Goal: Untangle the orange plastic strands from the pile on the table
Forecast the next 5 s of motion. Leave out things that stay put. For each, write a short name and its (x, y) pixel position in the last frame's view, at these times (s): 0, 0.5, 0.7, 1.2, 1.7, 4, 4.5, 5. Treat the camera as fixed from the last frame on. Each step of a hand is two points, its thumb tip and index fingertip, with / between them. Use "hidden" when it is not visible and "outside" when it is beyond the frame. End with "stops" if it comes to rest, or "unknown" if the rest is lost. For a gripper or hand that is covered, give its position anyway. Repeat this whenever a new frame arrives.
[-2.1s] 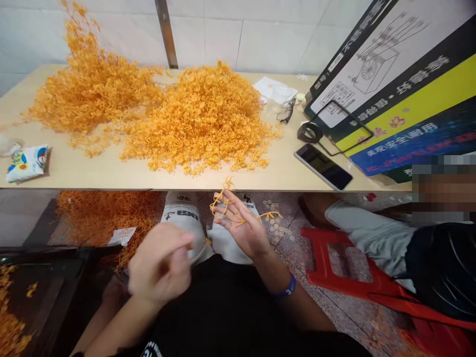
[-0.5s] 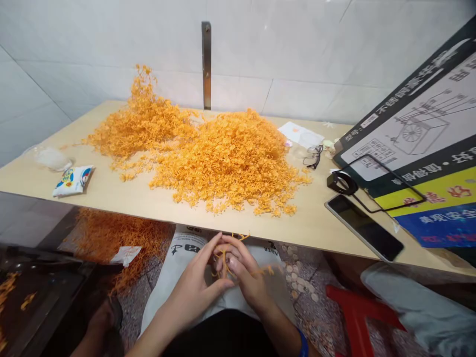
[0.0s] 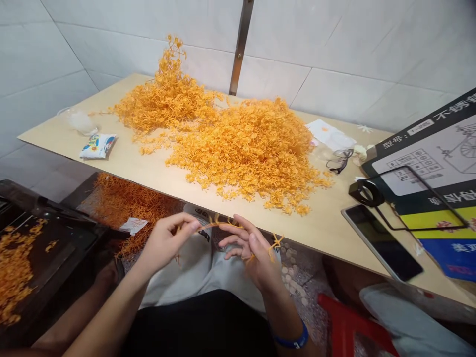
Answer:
bare orange plastic stems: (237, 234) (207, 310) (214, 283) (209, 255) hidden hidden hidden hidden
left hand: (198, 223)/(199, 232) (131, 242)/(132, 251) (131, 210)/(124, 204) (206, 261)/(211, 250) (150, 207)/(150, 211) unknown
right hand: (251, 232)/(235, 217) (207, 305)/(189, 289) (211, 281)/(198, 274) (215, 259)/(208, 251) (220, 251)/(216, 245) (215, 237)/(212, 243) (222, 240)/(218, 246) (222, 286)/(216, 293)

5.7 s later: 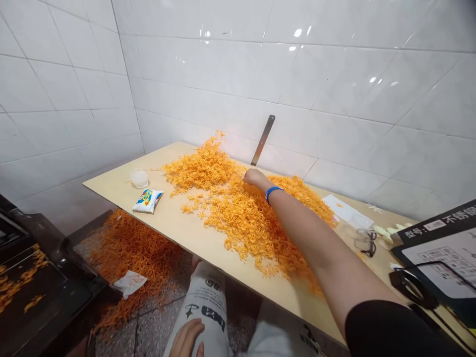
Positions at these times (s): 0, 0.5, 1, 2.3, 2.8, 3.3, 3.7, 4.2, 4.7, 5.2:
orange plastic strand with florets: hidden (246, 157) (245, 168) outside outside outside outside (456, 171) outside outside

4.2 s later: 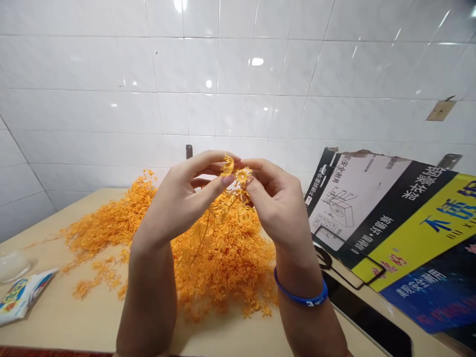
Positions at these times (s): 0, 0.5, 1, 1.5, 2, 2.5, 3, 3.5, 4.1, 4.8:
orange plastic strand with florets: (234, 188) (240, 186) (253, 184) (246, 242) (252, 189) (253, 170) (250, 174) (236, 179) (230, 182) (231, 191)
left hand: (238, 177)/(240, 168) (248, 167)/(256, 154) (278, 179)/(287, 177) (166, 123)/(187, 143) (258, 164)/(251, 168) (263, 174)/(266, 155) (249, 160)/(267, 149) (238, 156)/(270, 156) (227, 146)/(237, 176) (184, 143)/(191, 155)
right hand: (244, 179)/(230, 170) (240, 183)/(230, 164) (234, 189)/(243, 204) (232, 203)/(258, 231) (253, 164)/(254, 163) (255, 168)/(266, 163) (243, 172)/(237, 172) (222, 197)/(220, 194) (227, 190)/(245, 216) (251, 166)/(252, 203)

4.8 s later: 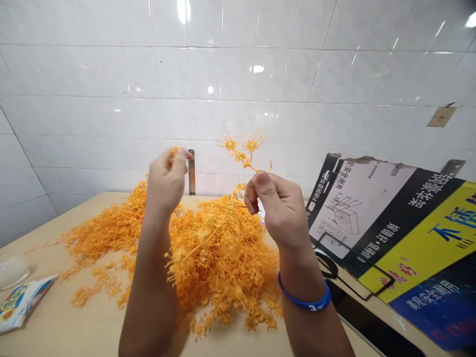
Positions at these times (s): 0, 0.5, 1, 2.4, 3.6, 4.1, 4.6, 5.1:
orange plastic strand with florets: (237, 198) (236, 196) (234, 192) (224, 192) (275, 217) (269, 206) (261, 201) (259, 196)
left hand: (189, 149)/(195, 161) (219, 197)/(220, 190) (235, 170)/(259, 172) (239, 167)/(251, 174) (197, 153)/(201, 162) (214, 188)/(218, 179) (227, 181)/(230, 182) (258, 199)/(251, 209)
right hand: (258, 174)/(257, 210) (248, 169)/(245, 194) (245, 172)/(249, 206) (220, 194)/(229, 210) (270, 187)/(268, 214) (266, 171)/(252, 171) (267, 170)/(251, 146) (277, 162)/(277, 128)

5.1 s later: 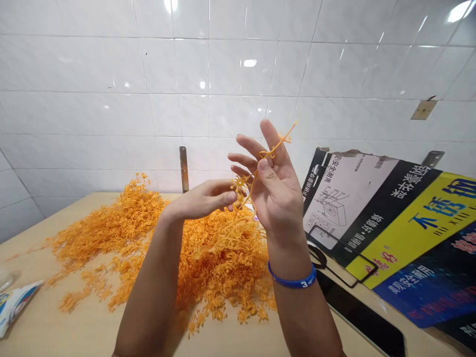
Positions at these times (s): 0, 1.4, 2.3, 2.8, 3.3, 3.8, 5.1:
orange plastic strand with florets: (244, 193) (215, 192) (247, 196) (263, 189) (231, 200) (244, 216) (239, 215)
left hand: (244, 196)/(239, 206) (221, 165)/(217, 179) (208, 183)/(212, 180) (206, 160)/(231, 157) (232, 165)/(251, 150) (254, 171)/(274, 190) unknown
right hand: (260, 157)/(259, 122) (206, 185)/(201, 183) (251, 164)/(251, 181) (267, 154)/(265, 172) (222, 184)/(217, 174) (243, 207)/(243, 214) (235, 206)/(240, 222)

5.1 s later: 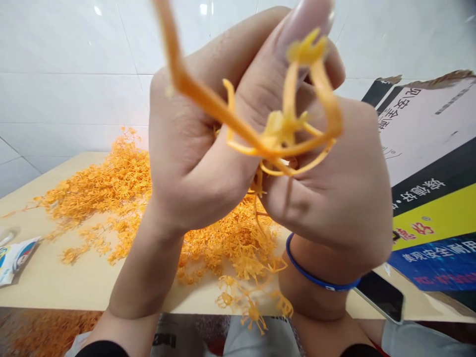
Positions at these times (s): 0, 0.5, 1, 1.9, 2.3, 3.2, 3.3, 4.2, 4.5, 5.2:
orange plastic strand with florets: hidden (279, 162) hidden (245, 124) (244, 126) (233, 119) (231, 123) (217, 140) (205, 117) (266, 133)

